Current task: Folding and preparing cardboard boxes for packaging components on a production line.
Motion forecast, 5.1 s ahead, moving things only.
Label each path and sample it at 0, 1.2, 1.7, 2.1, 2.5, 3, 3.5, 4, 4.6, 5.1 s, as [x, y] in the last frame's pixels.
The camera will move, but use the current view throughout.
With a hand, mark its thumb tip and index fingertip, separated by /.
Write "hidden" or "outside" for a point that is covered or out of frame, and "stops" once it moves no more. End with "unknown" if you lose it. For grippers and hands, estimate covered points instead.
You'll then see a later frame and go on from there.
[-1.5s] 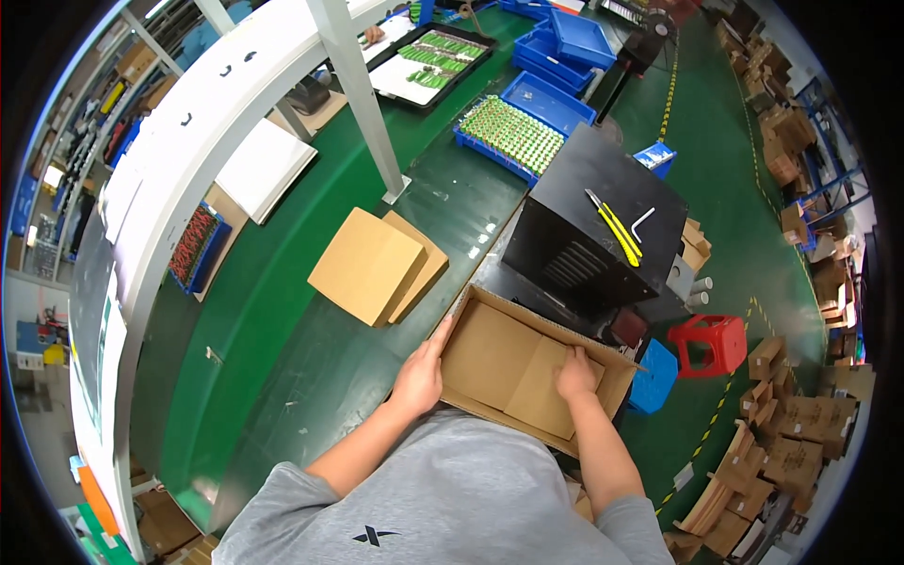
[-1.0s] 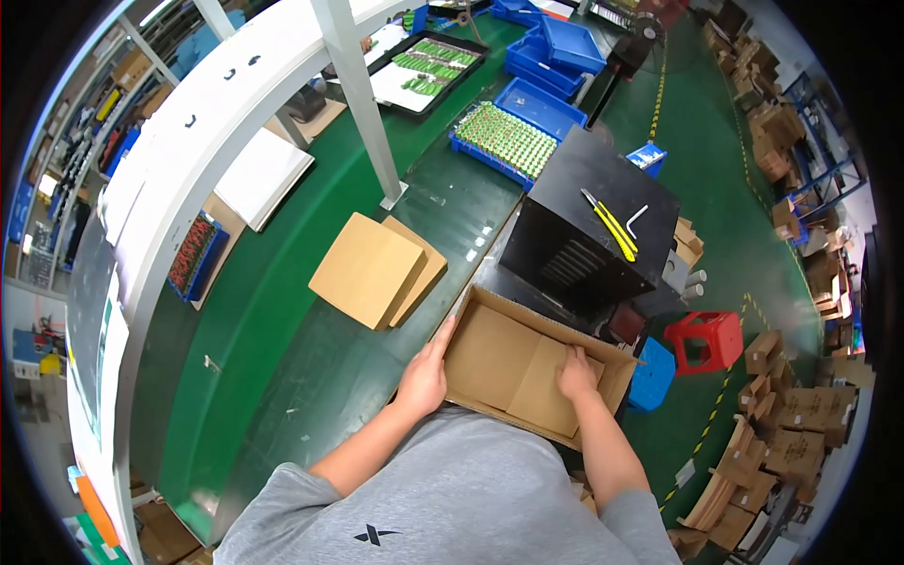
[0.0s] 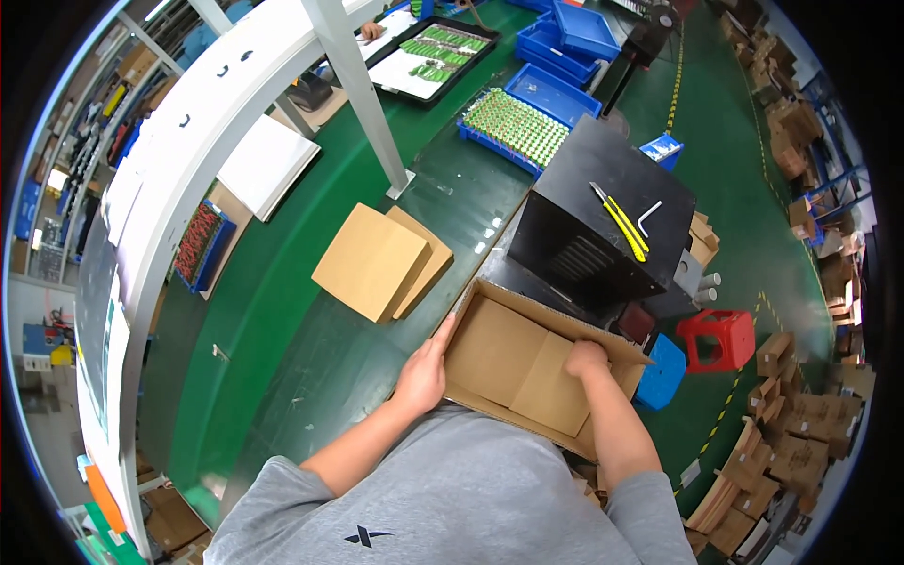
small flat cardboard box: [557, 384] [557, 384] [576, 375] [570, 387] [562, 397] [578, 413] [500, 353] [366, 267] [367, 274] [361, 274]
left hand: [440, 359]/[449, 315] [500, 366]/[515, 342] [555, 380]/[561, 344] [548, 394]/[563, 360] [542, 401]/[557, 378] [557, 424]/[586, 374] [443, 343]/[468, 329] [328, 275]/[344, 273] [349, 314]/[332, 305] [456, 357]/[446, 335]
right hand: [573, 362]/[579, 348] [574, 370]/[586, 363] [565, 385]/[583, 374] [576, 402]/[595, 357] [568, 423]/[580, 390] [587, 448]/[608, 408] [532, 392]/[563, 334] [399, 280]/[416, 243] [533, 360]/[537, 356] [523, 358]/[522, 361]

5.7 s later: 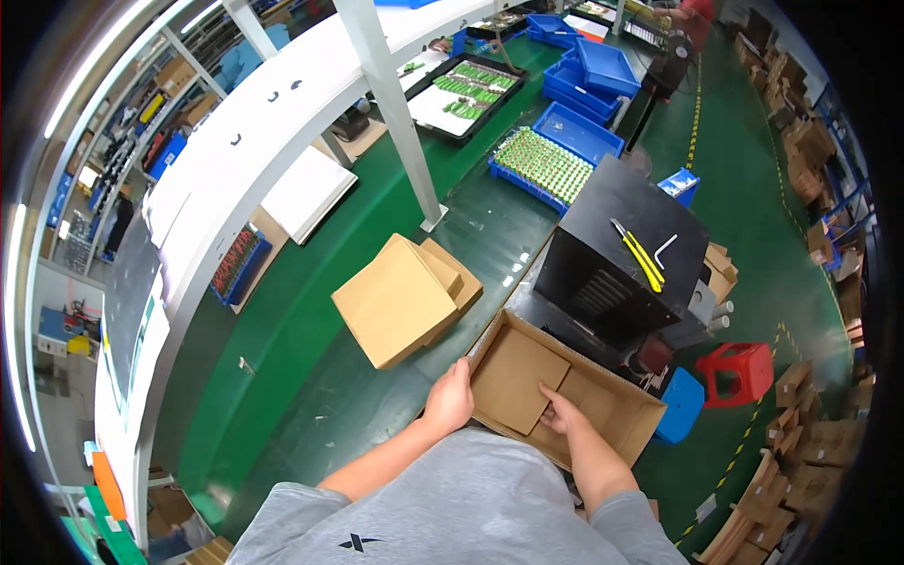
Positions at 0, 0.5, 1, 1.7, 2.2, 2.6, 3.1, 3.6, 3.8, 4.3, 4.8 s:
large open cardboard carton: [565, 390] [562, 390] [562, 392] [559, 395] [558, 404] [558, 404] [558, 404] [558, 404] [558, 404] [554, 412] [547, 425]
small flat cardboard box: [518, 379] [519, 378] [520, 379] [517, 386] [529, 390] [531, 386] [533, 385] [532, 393] [534, 402] [527, 414] [520, 421]
left hand: [462, 382]/[465, 364] [461, 382]/[464, 362] [460, 377]/[464, 357] [460, 371]/[465, 352] [526, 387]/[525, 359] [517, 361]/[493, 352] [515, 368]/[497, 363] [520, 342]/[500, 360] [513, 344]/[506, 359] unknown
right hand: [539, 383]/[536, 391] [536, 384]/[534, 390] [535, 382]/[530, 388] [534, 383]/[530, 388] [536, 385]/[527, 387] [532, 390]/[527, 393] [534, 393]/[531, 396] [541, 396]/[534, 402] [531, 412]/[534, 416] [493, 439]/[535, 429] [622, 439]/[661, 425]

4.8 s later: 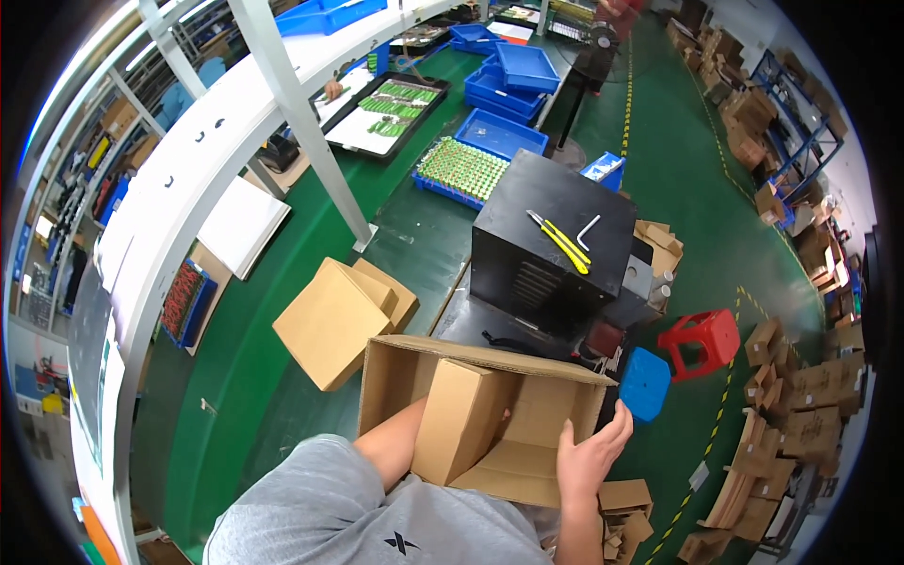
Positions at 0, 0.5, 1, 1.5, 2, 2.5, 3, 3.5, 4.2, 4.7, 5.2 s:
large open cardboard carton: [487, 421] [508, 414] [581, 437] [604, 455] [711, 465] [600, 507] [684, 475] [749, 444] stops
small flat cardboard box: [460, 421] [476, 436] [526, 458] [531, 442] [504, 418] [467, 404] [495, 399] [494, 402] [451, 440] [397, 464] [387, 473]
left hand: [520, 350]/[541, 381] [538, 389]/[549, 434] [621, 451]/[591, 503] [603, 409]/[583, 474] [542, 362]/[569, 391] [492, 344]/[510, 388] [516, 342]/[539, 382] [512, 345]/[535, 384] [469, 375]/[495, 409] [414, 390]/[437, 419] [399, 404]/[422, 434]
right hand: [579, 425]/[617, 404] [615, 451]/[627, 445] [654, 492]/[661, 492] [703, 521]/[702, 513] [706, 540]/[707, 536] [668, 526]/[665, 521] [729, 497]/[728, 495] [738, 469]/[736, 468] [564, 433]/[604, 407] [572, 433]/[607, 414] [570, 432]/[598, 423]

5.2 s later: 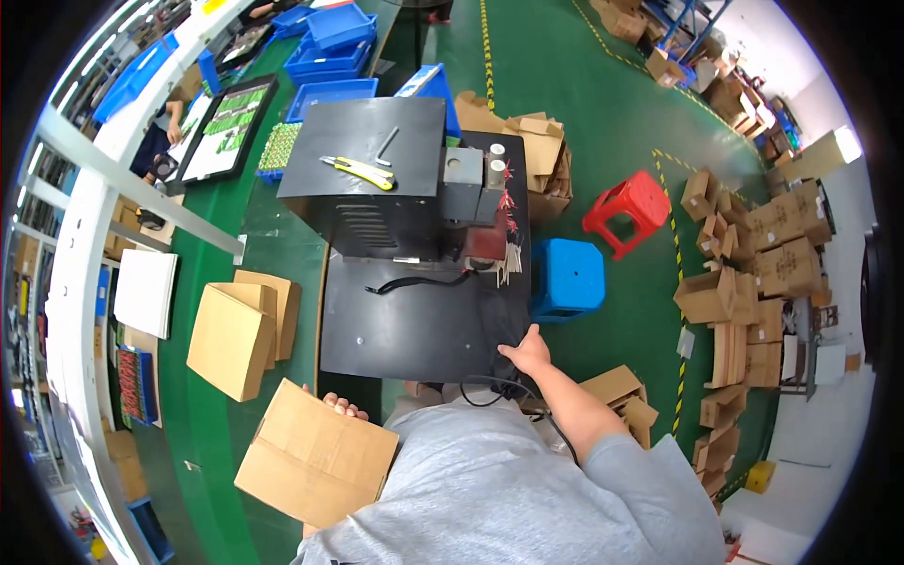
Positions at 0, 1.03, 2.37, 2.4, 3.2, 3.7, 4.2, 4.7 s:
small flat cardboard box: [316, 456] hidden [498, 464] [502, 463] [551, 352] [576, 311] [595, 322] [600, 340]
black pouch with strap and cable: [504, 322] [572, 329] [639, 268] [637, 265] [647, 209] [633, 189] [593, 140] [533, 171]
right hand: [501, 350]/[529, 330] [607, 336]/[601, 308] [648, 276]/[648, 250] [646, 271]/[646, 246] [646, 212]/[649, 202] [635, 196]/[634, 192] [600, 149]/[597, 137] [537, 168]/[534, 151]

